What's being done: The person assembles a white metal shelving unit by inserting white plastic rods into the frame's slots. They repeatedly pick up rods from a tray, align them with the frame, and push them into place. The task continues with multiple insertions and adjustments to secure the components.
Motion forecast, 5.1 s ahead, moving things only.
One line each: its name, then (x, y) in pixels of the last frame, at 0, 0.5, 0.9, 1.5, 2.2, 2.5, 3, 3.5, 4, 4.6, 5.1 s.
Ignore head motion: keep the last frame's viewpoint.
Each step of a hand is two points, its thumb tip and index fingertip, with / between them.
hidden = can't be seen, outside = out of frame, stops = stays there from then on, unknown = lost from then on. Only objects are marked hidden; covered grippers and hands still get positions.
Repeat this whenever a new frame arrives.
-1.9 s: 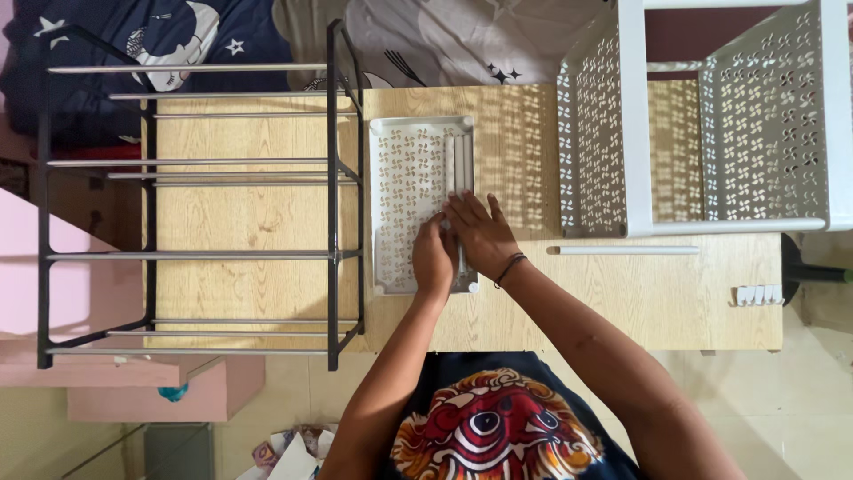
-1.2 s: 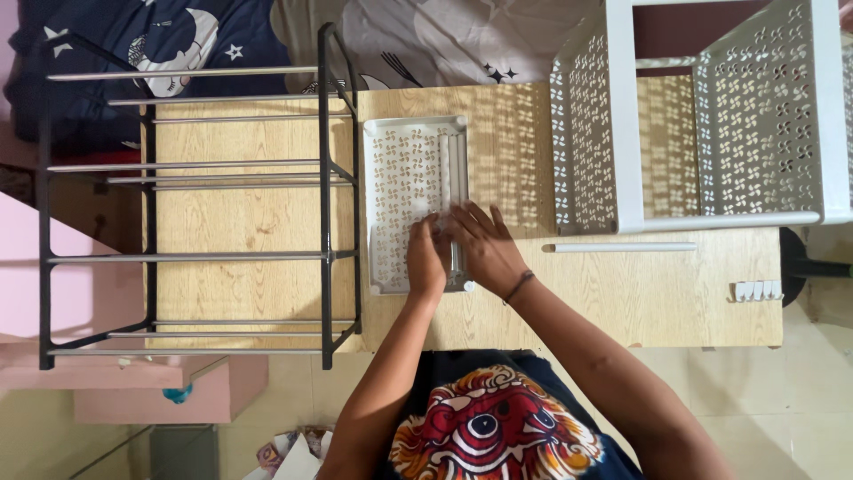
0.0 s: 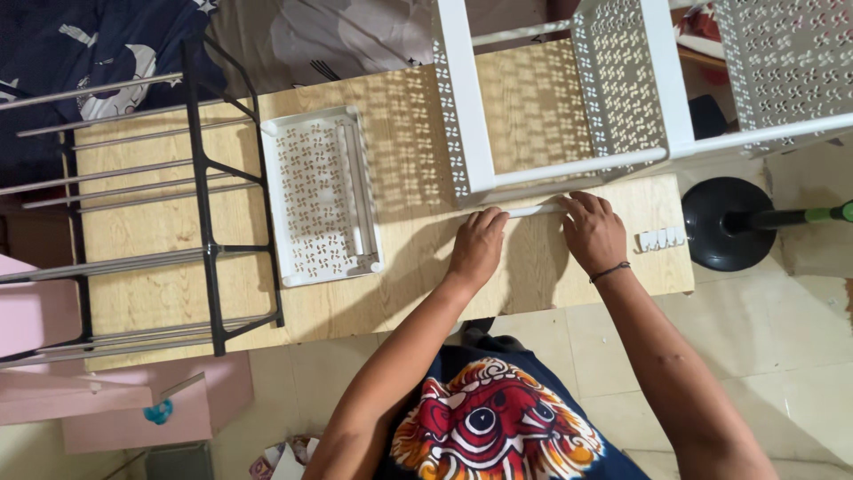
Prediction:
white plastic rod: (538, 209) (531, 222) (495, 258) (376, 209) (344, 181) (343, 182) (330, 238) stops
white perforated tray: (321, 196) (321, 196) (321, 196) (321, 196) (321, 196) (321, 196) (322, 186) (327, 206) (323, 237) (318, 244) (318, 244)
white three-tier shelving unit: (626, 77) (626, 77) (626, 77) (626, 77) (626, 77) (626, 77) (626, 77) (626, 77) (626, 77) (626, 77) (617, 49)
left hand: (502, 233)/(506, 216) (499, 234)/(500, 225) (471, 276)/(471, 270) (379, 258)/(374, 252) (358, 208)/(355, 202) (360, 210)/(356, 200) (360, 217)/(347, 203) (361, 244)/(347, 222) (355, 273)/(342, 252) (458, 234)/(441, 193) (529, 159)/(491, 175)
right hand: (567, 219)/(561, 198) (561, 221)/(555, 210) (528, 248)/(524, 235) (425, 258)/(385, 235) (375, 231)/(360, 200) (379, 224)/(363, 199) (390, 229)/(377, 200) (383, 255)/(375, 224) (386, 288)/(369, 252) (582, 203)/(606, 154) (614, 162)/(659, 115)

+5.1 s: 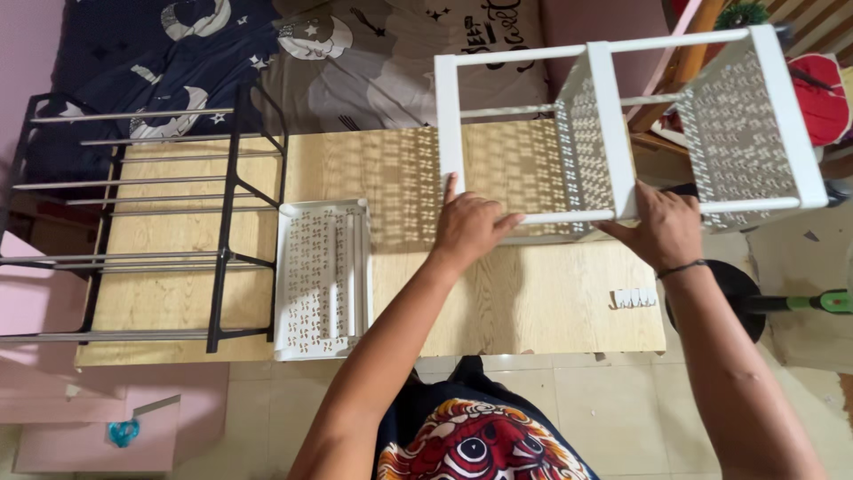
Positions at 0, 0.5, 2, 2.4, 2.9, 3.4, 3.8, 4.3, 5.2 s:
white three-tier shelving unit: (597, 144) (552, 145) (539, 154) (541, 151) (537, 148) (539, 150) (549, 150) (552, 152) (556, 147)
left hand: (522, 215)/(491, 228) (468, 215)/(438, 231) (460, 228)/(457, 218) (526, 230)/(516, 213) (534, 215)/(506, 215) (512, 213)/(507, 207) (485, 223)/(468, 211) (484, 224)/(459, 220) (468, 222)/(463, 215)
right hand: (596, 229)/(630, 193) (543, 231)/(584, 197) (534, 230)/(572, 190) (537, 227)/(574, 171) (536, 225)/(553, 174) (524, 218)/(523, 181) (493, 236)/(513, 211) (498, 214)/(515, 219) (503, 221)/(510, 208)

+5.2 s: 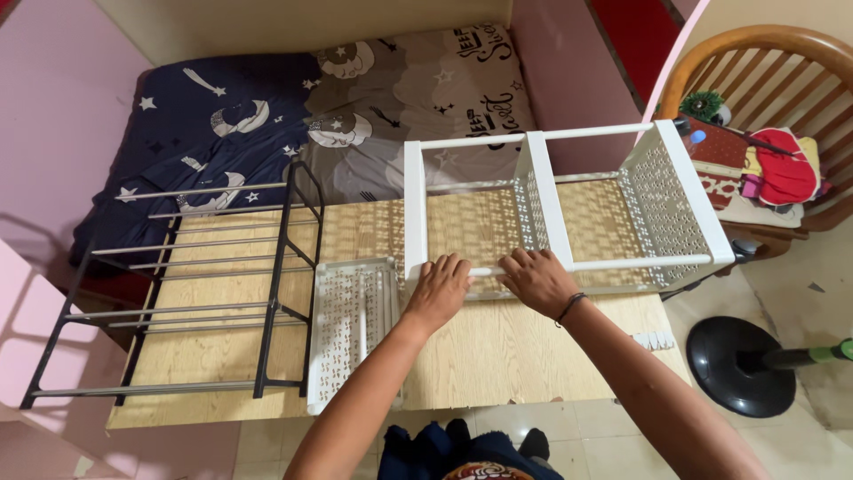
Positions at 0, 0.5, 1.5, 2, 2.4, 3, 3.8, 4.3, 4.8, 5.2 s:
left hand: (471, 280)/(466, 273) (477, 282)/(464, 277) (476, 282)/(465, 276) (479, 282)/(468, 279) (481, 284)/(463, 288) (474, 283)/(465, 280) (479, 282)/(464, 284) (482, 283)/(462, 291) (474, 285)/(467, 279) (477, 281)/(467, 280)
right hand: (502, 278)/(508, 266) (482, 278)/(495, 274) (491, 279)/(491, 269) (494, 281)/(501, 271) (492, 284)/(508, 277) (490, 282)/(502, 275) (492, 280)/(510, 277) (490, 277)/(512, 287) (496, 283)/(503, 272) (491, 280)/(505, 274)

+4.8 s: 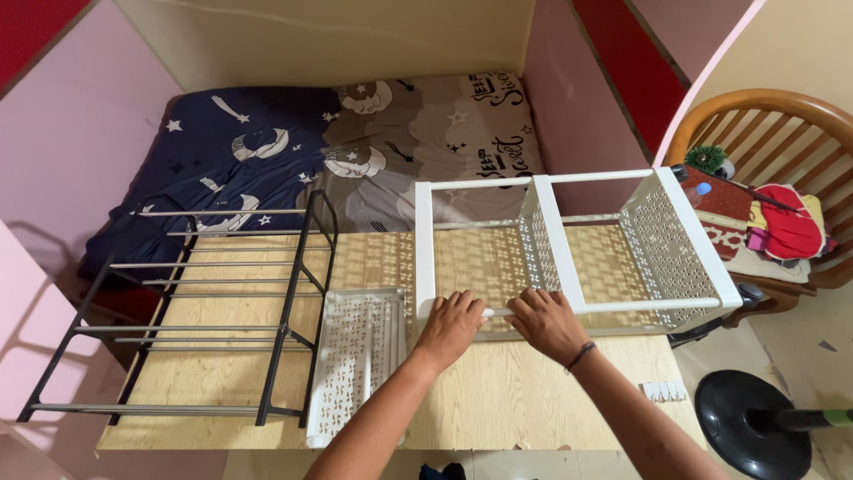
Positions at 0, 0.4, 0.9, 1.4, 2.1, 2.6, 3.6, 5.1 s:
left hand: (485, 319)/(479, 313) (489, 315)/(478, 313) (494, 315)/(475, 322) (486, 318)/(478, 312) (490, 316)/(476, 314) (494, 320)/(471, 328) (491, 316)/(478, 312) (488, 323)/(480, 314)
right hand: (508, 318)/(514, 307) (502, 314)/(516, 310) (501, 304)/(522, 322) (505, 317)/(512, 306) (502, 312)/(517, 311) (499, 307)/(522, 325) (502, 310)/(514, 310) (509, 319)/(517, 308)

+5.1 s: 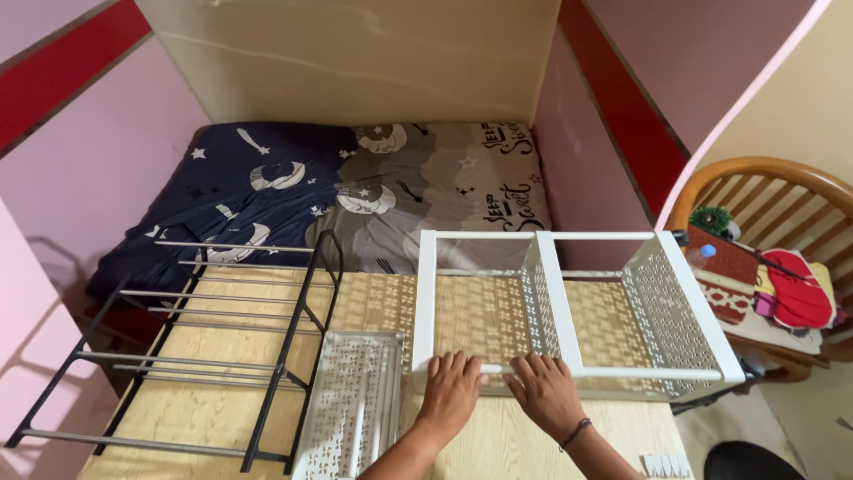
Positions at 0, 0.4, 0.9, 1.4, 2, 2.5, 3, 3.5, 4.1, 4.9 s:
right hand: (507, 376)/(516, 365) (502, 373)/(519, 369) (497, 371)/(523, 385) (501, 376)/(510, 364) (495, 374)/(509, 373) (494, 369)/(515, 381) (501, 376)/(508, 366) (503, 374)/(508, 362) (499, 377)/(518, 375) (505, 375)/(512, 364)

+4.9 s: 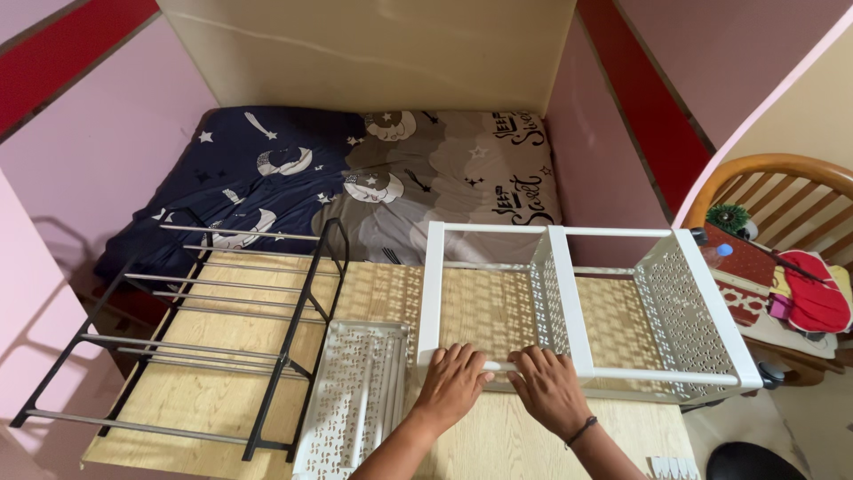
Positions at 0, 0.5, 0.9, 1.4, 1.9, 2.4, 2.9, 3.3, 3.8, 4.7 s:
right hand: (510, 374)/(517, 362) (507, 372)/(517, 366) (505, 374)/(524, 374) (504, 375)/(524, 379) (505, 372)/(515, 366) (506, 375)/(513, 363) (500, 380)/(520, 375) (501, 377)/(521, 381) (505, 383)/(510, 368) (503, 382)/(521, 379)

